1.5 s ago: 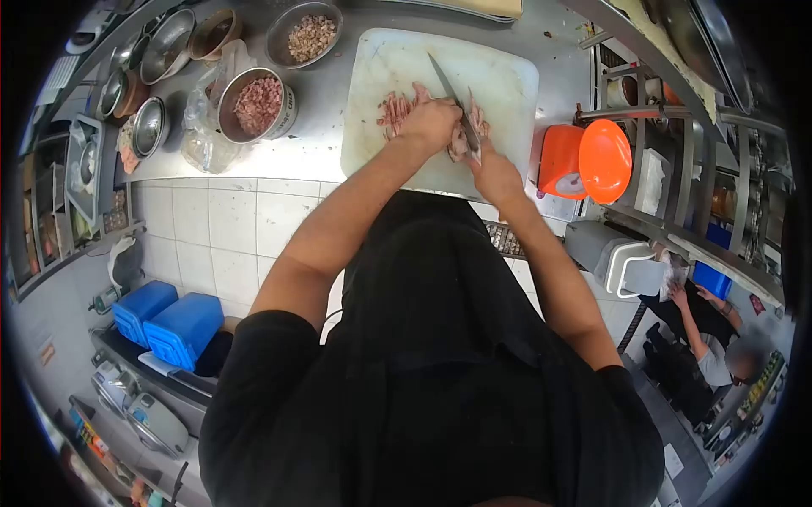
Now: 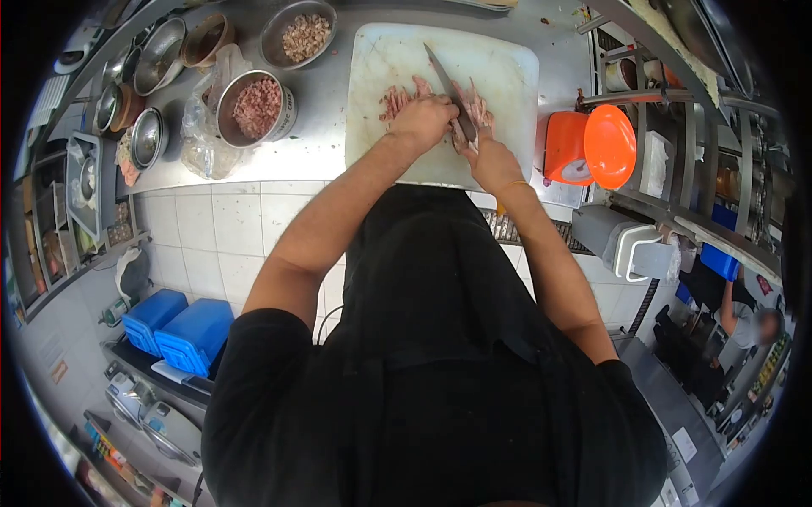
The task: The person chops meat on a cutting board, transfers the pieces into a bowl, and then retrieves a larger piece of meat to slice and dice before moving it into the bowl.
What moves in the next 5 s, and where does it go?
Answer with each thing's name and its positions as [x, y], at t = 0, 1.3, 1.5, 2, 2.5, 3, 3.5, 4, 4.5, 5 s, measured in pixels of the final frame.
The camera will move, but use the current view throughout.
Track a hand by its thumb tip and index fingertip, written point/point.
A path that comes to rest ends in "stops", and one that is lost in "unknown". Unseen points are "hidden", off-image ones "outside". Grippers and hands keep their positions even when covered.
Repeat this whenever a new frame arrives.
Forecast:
kitchen knife with yellow handle: [461, 109] [469, 148] [459, 137] [457, 123] [468, 104] [465, 129] [455, 115] [448, 101] [449, 108] [446, 119]
raw meat pieces: [412, 101] [442, 103] [441, 103] [444, 102] [428, 97] [429, 113] [436, 113] stops
left hand: [447, 128]/[452, 116] [447, 130]/[448, 117] [446, 131]/[445, 117] [445, 125]/[444, 112] [443, 127]/[445, 118] [412, 112]/[426, 94] [424, 103]/[429, 90] [425, 104]/[426, 92] stops
right hand: [466, 151]/[483, 140] [474, 191]/[491, 182] [461, 177]/[477, 170] [459, 165]/[473, 153] [472, 145]/[490, 116] [467, 173]/[485, 163] [464, 159]/[480, 145] [455, 139]/[472, 123] [457, 147]/[475, 133] [451, 165]/[469, 148]

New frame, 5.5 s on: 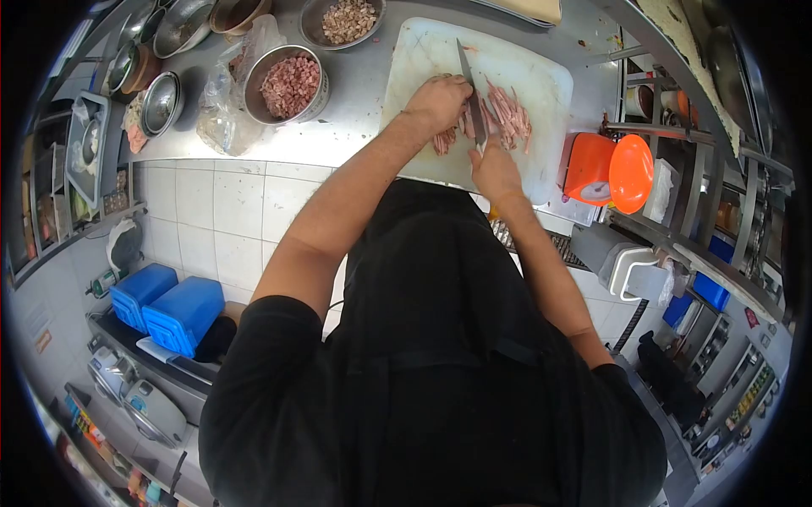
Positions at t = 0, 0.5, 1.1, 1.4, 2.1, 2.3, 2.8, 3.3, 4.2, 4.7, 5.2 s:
kitchen knife with yellow handle: [477, 114] [473, 102] [535, 146] [490, 124] [527, 151] [532, 155] [520, 131] [515, 135] [513, 145] stops
left hand: [462, 105]/[464, 95] [460, 108]/[464, 99] [478, 115]/[465, 87] [491, 113]/[470, 83] [485, 147]/[498, 120] [497, 140]/[494, 115] [503, 131]/[502, 116] [496, 131]/[500, 122] [493, 128]/[496, 121] [491, 128]/[495, 119] [486, 125]/[491, 118]
right hand: [475, 152]/[492, 143] [468, 137]/[487, 129] [526, 176]/[537, 171] [501, 161]/[506, 152] [531, 190]/[543, 186] [534, 193]/[545, 190] [522, 168]/[535, 163] [515, 172]/[528, 165] [513, 187]/[526, 180] [512, 192]/[523, 185] [518, 195]/[531, 190]

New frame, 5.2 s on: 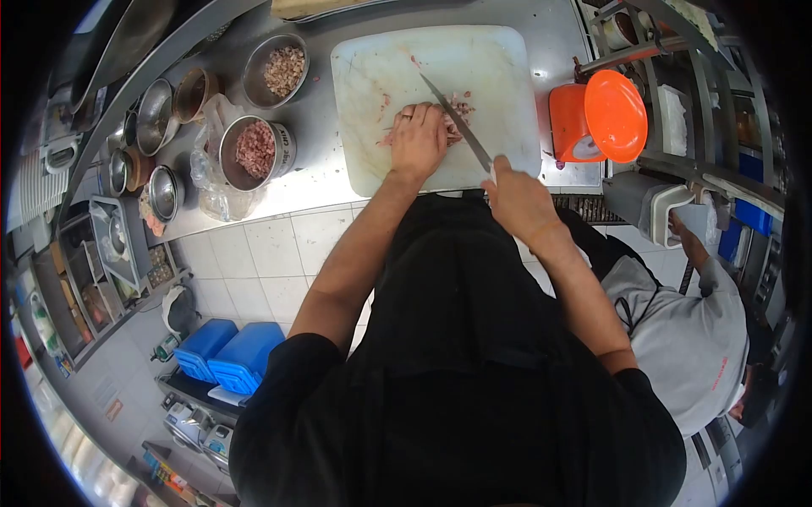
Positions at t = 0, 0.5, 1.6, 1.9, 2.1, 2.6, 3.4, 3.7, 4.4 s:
kitchen knife with yellow handle: [469, 137] [464, 124] [448, 123] [444, 135] [436, 116] [427, 114] [439, 143] [426, 129] [418, 123]
left hand: [439, 122]/[441, 113] [437, 121]/[437, 110] [429, 123]/[428, 113] [428, 124]/[427, 113] [426, 124]/[425, 115] [422, 128]/[422, 119] [413, 132]/[414, 120] [414, 128]/[415, 119] [410, 134]/[411, 125]
right hand: [488, 185]/[503, 174] [479, 167]/[493, 156] [459, 161]/[474, 149] [453, 178]/[468, 169] [448, 152]/[462, 141] [439, 157]/[451, 147] [456, 187]/[471, 174] [436, 165]/[448, 156] [432, 160]/[445, 152]

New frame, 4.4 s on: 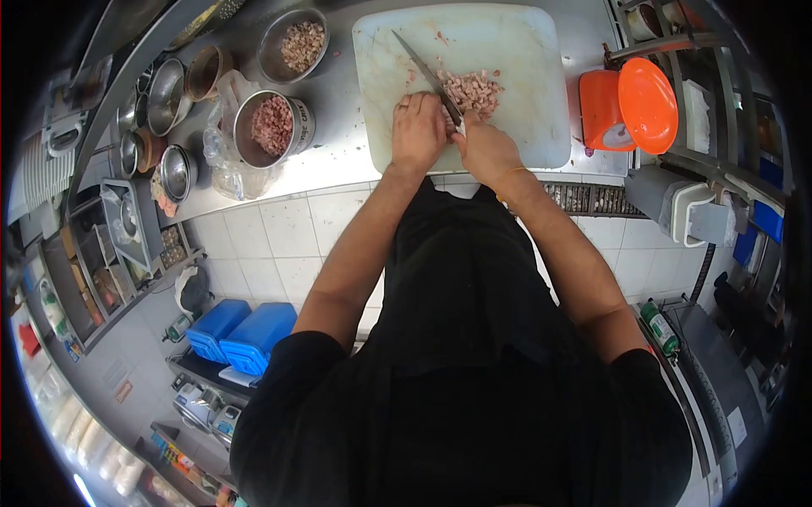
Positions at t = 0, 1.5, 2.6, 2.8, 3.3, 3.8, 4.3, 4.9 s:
kitchen knife with yellow handle: [445, 100] [449, 126] [430, 108] [431, 109] [425, 109] [426, 117] [428, 106] [462, 121]
raw meat pieces: [467, 96] [452, 102] [451, 100] [448, 99] [448, 99] [448, 101] [448, 100] [456, 110]
left hand: [437, 111]/[439, 102] [436, 141]/[428, 125] [422, 127]/[423, 117] [419, 126]/[420, 118] [414, 123]/[414, 118] [410, 125]/[412, 119] [400, 138]/[407, 119] [420, 139]/[414, 128]
right hand: [460, 139]/[473, 131] [473, 171]/[488, 157] [445, 152]/[460, 139] [449, 152]/[466, 137] [442, 150]/[458, 137] [441, 157]/[457, 140] [445, 146]/[460, 128] [488, 162]/[498, 143]

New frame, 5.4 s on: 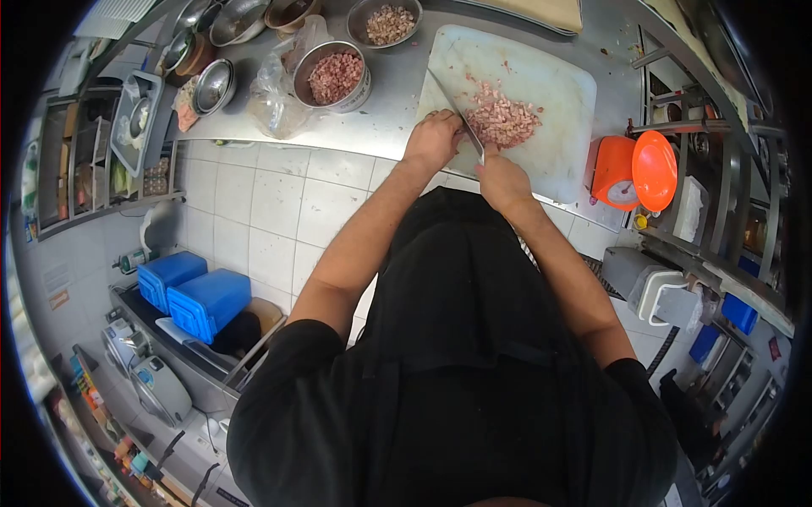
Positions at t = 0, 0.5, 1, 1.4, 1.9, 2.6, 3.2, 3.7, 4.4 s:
kitchen knife with yellow handle: [467, 128] [477, 126] [473, 121] [478, 123] [473, 128] [456, 120] [456, 122] [453, 125] [444, 127]
left hand: [458, 135]/[459, 127] [458, 142]/[457, 119] [461, 141]/[455, 122] [452, 139]/[453, 125] [449, 149]/[451, 128] [454, 140]/[453, 124] [445, 139]/[446, 128] [441, 138]/[441, 132] [437, 138]/[439, 135]
right hand: [479, 169]/[490, 158] [494, 166]/[506, 153] [493, 157]/[506, 140] [498, 160]/[507, 147] [492, 167]/[504, 149] [467, 153]/[479, 142] [467, 151]/[479, 139] [464, 159]/[477, 147] [451, 167]/[464, 160]

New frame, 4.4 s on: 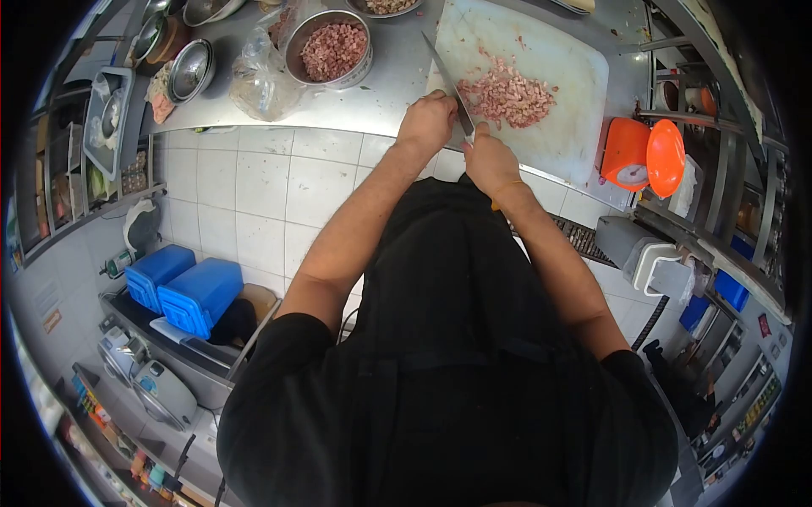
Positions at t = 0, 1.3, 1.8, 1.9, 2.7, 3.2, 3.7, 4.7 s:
kitchen knife with yellow handle: [458, 104] [512, 159] [389, 102] [403, 107] [541, 109] [532, 138] [483, 127] [548, 77]
raw meat pieces: [506, 98] [521, 84] [327, 25] [333, 27] [523, 100] [526, 102] [488, 92] [327, 40]
left hand: [451, 116]/[452, 112] [536, 100]/[537, 90] [340, 18]/[329, 12] [351, 19]/[330, 17] [490, 60]/[471, 35] [539, 101]/[530, 67] [497, 77]/[502, 63] [352, 44]/[334, 26]
right hand: [466, 148]/[479, 140] [498, 169]/[499, 168] [386, 127]/[404, 126] [407, 137]/[426, 140] [565, 137]/[563, 127] [524, 167]/[527, 170] [468, 139]/[477, 138] [537, 106]/[550, 107]

